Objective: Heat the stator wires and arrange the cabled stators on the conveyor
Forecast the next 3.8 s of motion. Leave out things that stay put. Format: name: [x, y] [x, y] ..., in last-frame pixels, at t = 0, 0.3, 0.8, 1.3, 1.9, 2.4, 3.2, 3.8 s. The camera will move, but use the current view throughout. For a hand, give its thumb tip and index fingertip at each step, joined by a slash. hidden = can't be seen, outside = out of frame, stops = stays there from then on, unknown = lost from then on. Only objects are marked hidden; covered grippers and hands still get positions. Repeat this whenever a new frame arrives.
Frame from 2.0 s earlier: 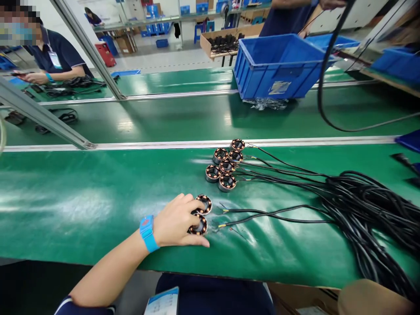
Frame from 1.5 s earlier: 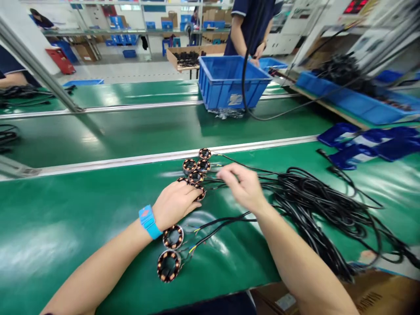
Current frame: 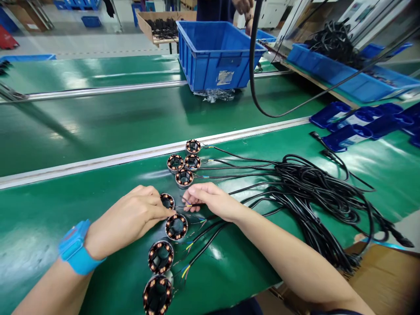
copper-wound stator: [184, 178] [186, 177] [184, 186] [180, 199] stops
copper-wound stator: [175, 163] [175, 163] [175, 163] [177, 165] [179, 174] [177, 181] stops
left hand: [167, 216]/[177, 215] [183, 187]/[187, 182] [173, 190]/[194, 195] [175, 176]/[180, 171] [167, 180]/[188, 187] [192, 172]/[194, 168] [189, 162]/[195, 158] [187, 155]/[201, 156]
right hand: [188, 189]/[185, 199] [208, 164]/[203, 168] [199, 180]/[199, 186] [202, 171]/[198, 172] [196, 171]/[196, 178] [212, 151]/[208, 154] [215, 143]/[213, 149] [208, 142]/[206, 149]

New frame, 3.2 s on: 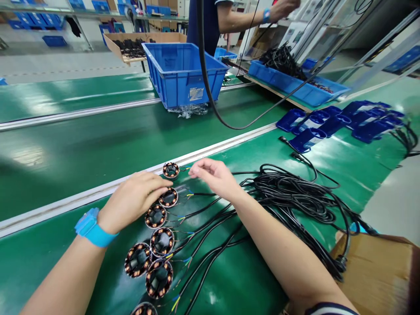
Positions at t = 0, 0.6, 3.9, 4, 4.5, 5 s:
copper-wound stator: hidden hidden outside outside [229, 243] [260, 189]
copper-wound stator: [144, 311] hidden [152, 289] hidden hidden hidden
copper-wound stator: [159, 278] [159, 278] [161, 272] [162, 274] [194, 223] hidden
copper-wound stator: [138, 260] [138, 260] [138, 266] [139, 268] [170, 212] hidden
copper-wound stator: [162, 242] [162, 242] [162, 242] [163, 241] [190, 200] hidden
copper-wound stator: [156, 216] [156, 216] [156, 216] [156, 216] [177, 193] hidden
copper-wound stator: [168, 197] [168, 197] [168, 197] [168, 197] [193, 184] hidden
copper-wound stator: [171, 170] [171, 171] [175, 189] [175, 189] [200, 175] hidden
large bundle of black cables: [289, 194] [289, 194] [287, 199] [285, 199] [361, 208] [391, 197]
left hand: [167, 191]/[174, 185] [166, 181]/[181, 180] outside/[150, 293] outside/[157, 291] [205, 258]/[198, 214] [276, 192]/[279, 154]
right hand: [191, 169]/[191, 173] [186, 164]/[186, 171] [287, 218]/[286, 184] [291, 218]/[290, 187] [359, 229]/[366, 195] unknown

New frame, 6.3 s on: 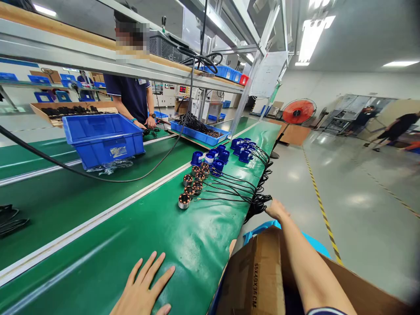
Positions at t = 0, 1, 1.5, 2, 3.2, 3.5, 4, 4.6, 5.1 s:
large bundle of black cables: [259, 201] [244, 204] stops
small bundle of black cables: [10, 220] [10, 220] [10, 220] [26, 226] [200, 213] [184, 226] [191, 227] stops
left hand: [169, 298]/[176, 267] outside/[176, 272] unknown
right hand: [265, 202]/[266, 196] [148, 207]/[148, 198] [61, 237]/[34, 222] [57, 215]/[55, 206] [208, 210]/[209, 195] [183, 230]/[182, 210] outside [52, 307]/[59, 308] outside

